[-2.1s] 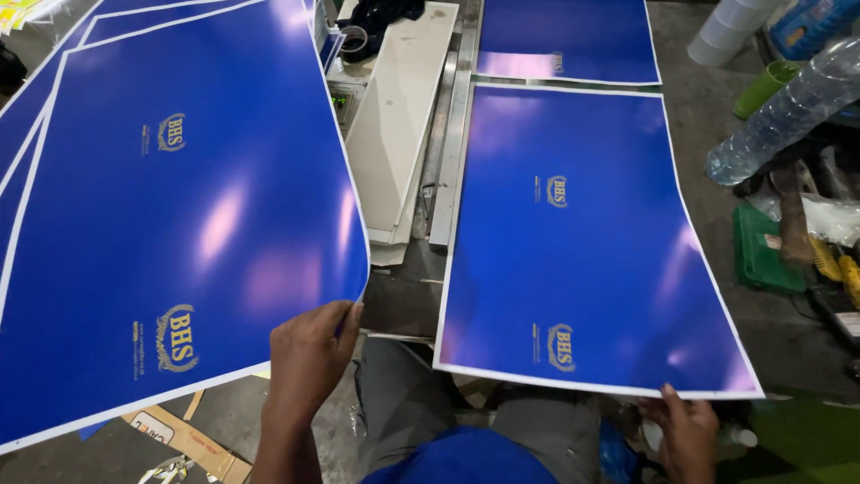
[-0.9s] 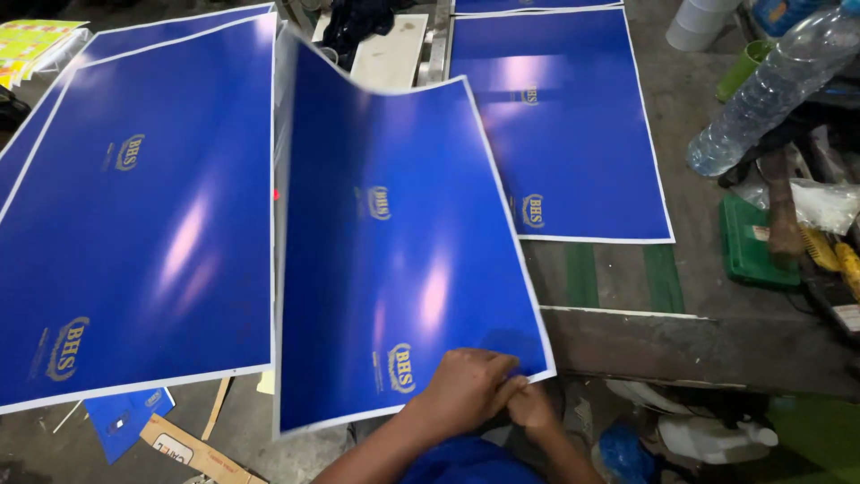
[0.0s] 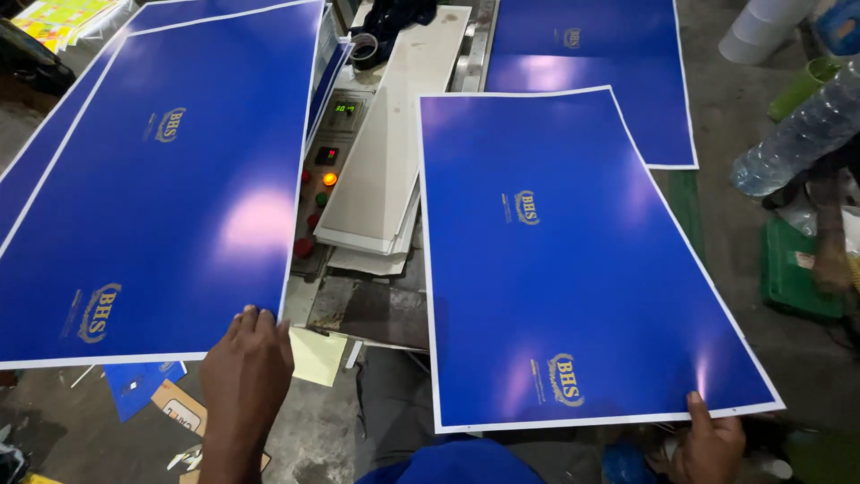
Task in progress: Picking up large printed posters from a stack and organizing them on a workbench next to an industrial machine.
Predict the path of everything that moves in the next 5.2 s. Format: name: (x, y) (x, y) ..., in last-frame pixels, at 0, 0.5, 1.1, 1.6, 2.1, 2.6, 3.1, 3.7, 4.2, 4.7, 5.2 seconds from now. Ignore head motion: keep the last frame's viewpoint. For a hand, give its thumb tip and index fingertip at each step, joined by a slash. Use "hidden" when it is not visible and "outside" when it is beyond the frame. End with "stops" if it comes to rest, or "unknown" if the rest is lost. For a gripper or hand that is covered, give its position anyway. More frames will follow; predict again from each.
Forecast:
blue BHS poster: (558, 255) (604, 265) (589, 250) (563, 177) (541, 52) stops
blue BHS poster: (175, 175) (161, 171) (167, 180) (160, 187) (172, 190) (340, 210) (573, 255) (566, 322) (545, 258) (533, 55) (533, 55)
blue BHS poster: hidden hidden hidden hidden (336, 241) (336, 241) (223, 221) (178, 182) (183, 184) (162, 182) (167, 167)
left hand: (285, 322)/(265, 322) (218, 287)/(198, 319) (257, 295)/(248, 303) (261, 302)/(255, 304) (288, 290)/(285, 284) (506, 352)/(500, 321) (384, 354)/(377, 301) (260, 265)/(258, 258) (247, 296)/(252, 279) (247, 260)/(231, 267) (149, 198)/(155, 243)
right hand: (693, 394)/(705, 379) (745, 433)/(760, 417) (719, 420)/(724, 407) (666, 305)/(669, 299) (598, 346)/(599, 329) (487, 362)/(488, 343) (684, 413)/(687, 400) (725, 481)/(734, 460) (689, 371)/(688, 366) (669, 333)/(671, 321) (611, 354)/(618, 333)

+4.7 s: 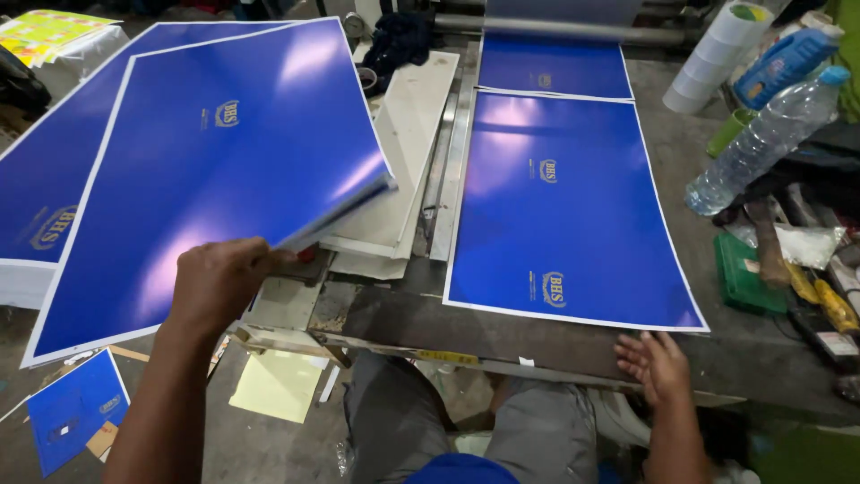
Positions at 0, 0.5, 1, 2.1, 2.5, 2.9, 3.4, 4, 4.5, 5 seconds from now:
blue BHS poster: (215, 175) (209, 167) (309, 182) (591, 281) (590, 266) (563, 223) (553, 83) stops
blue BHS poster: hidden (311, 178) (111, 280) (247, 179) (233, 195) (223, 198) (268, 199) (376, 245) (477, 253) (570, 262)
blue BHS poster: hidden hidden hidden hidden hidden (74, 152) (74, 152) (74, 152) (74, 152) (146, 135)
left hand: (276, 257)/(259, 264) (191, 193)/(189, 237) (391, 299)/(390, 284) (280, 303)/(276, 285) (272, 303)/(263, 300) (298, 302)/(291, 299) (371, 323)/(369, 298) (464, 397)/(464, 373) (225, 275)/(183, 261) (168, 274)/(154, 280)
right hand: (645, 335)/(645, 326) (598, 354)/(602, 337) (492, 341)/(488, 314) (691, 429)/(698, 409) (668, 427)/(675, 408) (624, 346)/(626, 335) (578, 347)/(576, 330) (506, 364)/(500, 358) (602, 374)/(609, 350) (691, 408)/(696, 387)

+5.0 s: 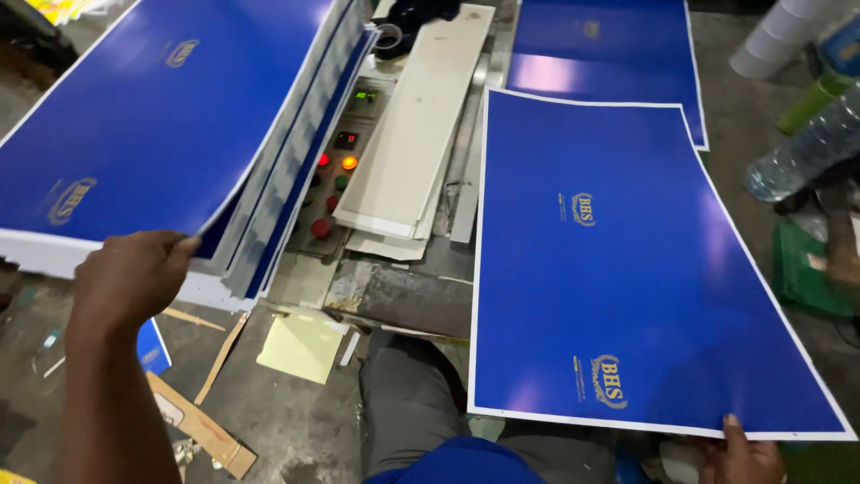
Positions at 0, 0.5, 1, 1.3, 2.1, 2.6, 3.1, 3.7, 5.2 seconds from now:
blue BHS poster: (618, 262) (652, 255) (617, 210) (744, 88) stops
blue BHS poster: (161, 114) (191, 100) (280, 145) (394, 158) (612, 253) (589, 272) (645, 266) (627, 241) outside
blue BHS poster: hidden hidden hidden hidden (202, 111) (202, 111) (202, 111) (197, 103) (266, 121)
left hand: (197, 248)/(184, 252) (178, 229)/(162, 248) (317, 275)/(298, 292) (359, 320)/(357, 314) (530, 366)/(531, 341) (285, 244)/(242, 222) (255, 237)/(227, 220) (221, 232)/(225, 215) (407, 233)/(410, 228)
right hand: (730, 417)/(739, 395) (729, 427)/(744, 406) (678, 345)/(678, 338) (642, 358)/(641, 343) (543, 372)/(534, 374) (677, 402)/(674, 400) (733, 429)/(744, 411) (706, 415)/(712, 399) (548, 325)/(547, 306)

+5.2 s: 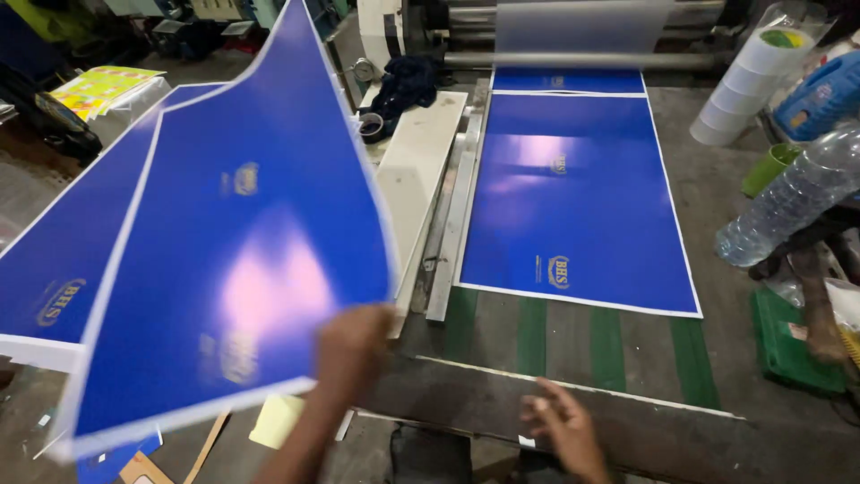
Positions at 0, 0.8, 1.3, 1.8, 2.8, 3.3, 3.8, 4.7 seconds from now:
blue BHS poster: (235, 249) hidden hidden (588, 303) (561, 197) stops
blue BHS poster: (67, 249) (67, 249) (67, 249) (141, 196) (259, 277) (400, 305) (519, 316) (602, 321)
blue BHS poster: hidden hidden hidden hidden (121, 215) (121, 215) (121, 215) (213, 171)
left hand: (384, 323)/(387, 318) (307, 325)/(307, 314) (192, 340)/(162, 353) (154, 359)/(148, 369) (431, 372)/(423, 362) (502, 415)/(493, 375) (206, 346)/(170, 348) (120, 306)/(112, 322)

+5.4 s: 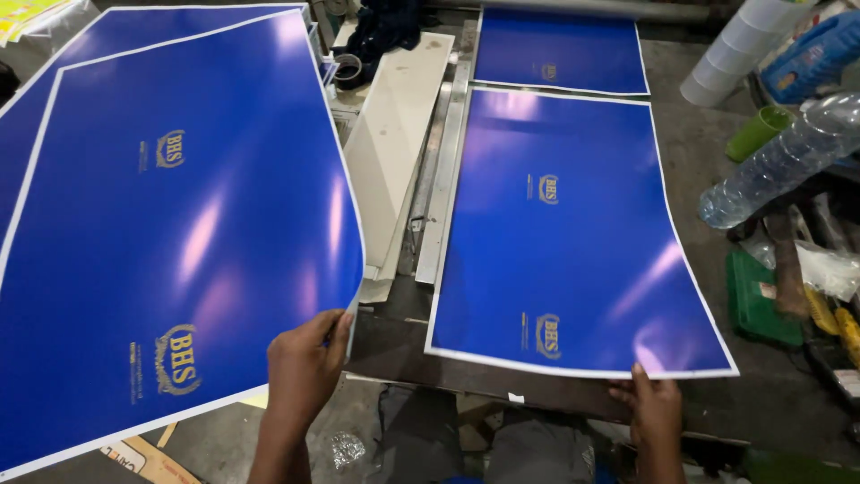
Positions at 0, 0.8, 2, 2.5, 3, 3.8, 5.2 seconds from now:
blue BHS poster: (564, 229) (552, 64) (552, 64) (552, 64) (552, 64) (552, 64) hidden
blue BHS poster: (175, 229) (274, 260) (541, 277) (558, 276) (580, 276) (508, 53) (508, 53)
blue BHS poster: hidden (61, 154) (117, 161) (126, 190) (183, 211) (216, 248) hidden
left hand: (347, 316)/(342, 313) (496, 340)/(489, 330) (165, 313)/(142, 325) (227, 292)/(219, 313) (329, 316)/(323, 317) (418, 342)/(419, 327) (192, 308)/(148, 324)
right hand: (636, 365)/(638, 352) (484, 396)/(487, 361) (676, 407)/(681, 385) unknown

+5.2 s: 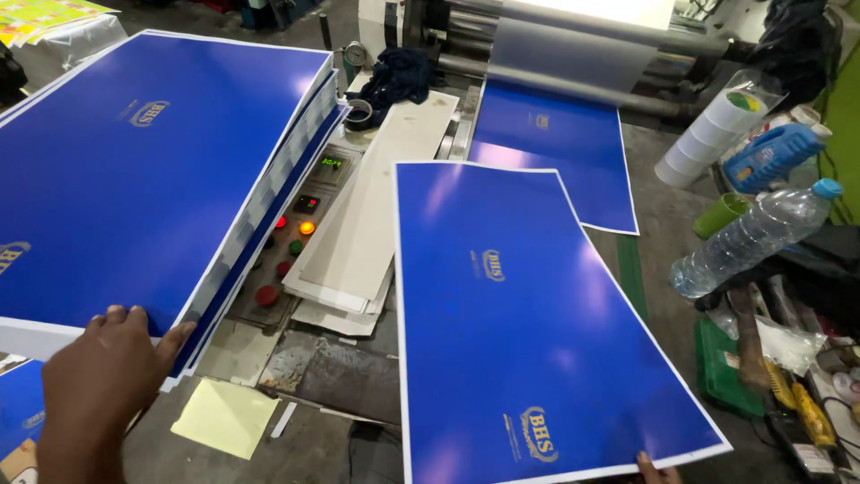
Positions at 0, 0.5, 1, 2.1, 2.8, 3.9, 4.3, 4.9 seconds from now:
blue BHS poster: hidden hidden (555, 319) (534, 126) stops
blue BHS poster: (141, 168) (139, 159) (205, 197) (268, 265) (515, 292) (548, 315) (542, 263) (549, 222)
blue BHS poster: hidden hidden (265, 267) (65, 285) (196, 256) (193, 226) (185, 235) (352, 262)
left hand: (184, 320)/(133, 331) (115, 290)/(95, 320) (207, 313)/(193, 335) (463, 390)/(459, 377) (408, 406)/(403, 357) (271, 318)/(268, 309) (277, 322)/(276, 311) (457, 404)/(452, 374)

